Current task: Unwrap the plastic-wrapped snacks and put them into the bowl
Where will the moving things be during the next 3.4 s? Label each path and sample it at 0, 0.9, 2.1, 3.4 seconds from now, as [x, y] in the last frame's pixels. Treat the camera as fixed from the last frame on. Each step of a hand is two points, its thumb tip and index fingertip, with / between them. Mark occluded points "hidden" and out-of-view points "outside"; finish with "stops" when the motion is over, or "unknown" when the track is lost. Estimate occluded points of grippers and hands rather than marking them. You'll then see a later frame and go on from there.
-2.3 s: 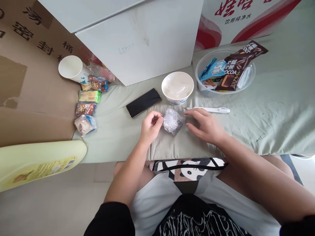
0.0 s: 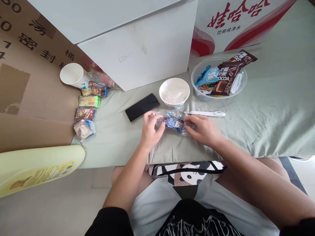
clear plastic wrap: [170, 120] [168, 120] [164, 127] [163, 128]
left hand: [163, 123]/[163, 117] [155, 120]/[156, 121] [160, 121]/[158, 124] [161, 121]/[159, 126]
right hand: [186, 126]/[183, 123] [192, 122]/[189, 124] [181, 131]/[176, 123] [174, 135]/[174, 118]

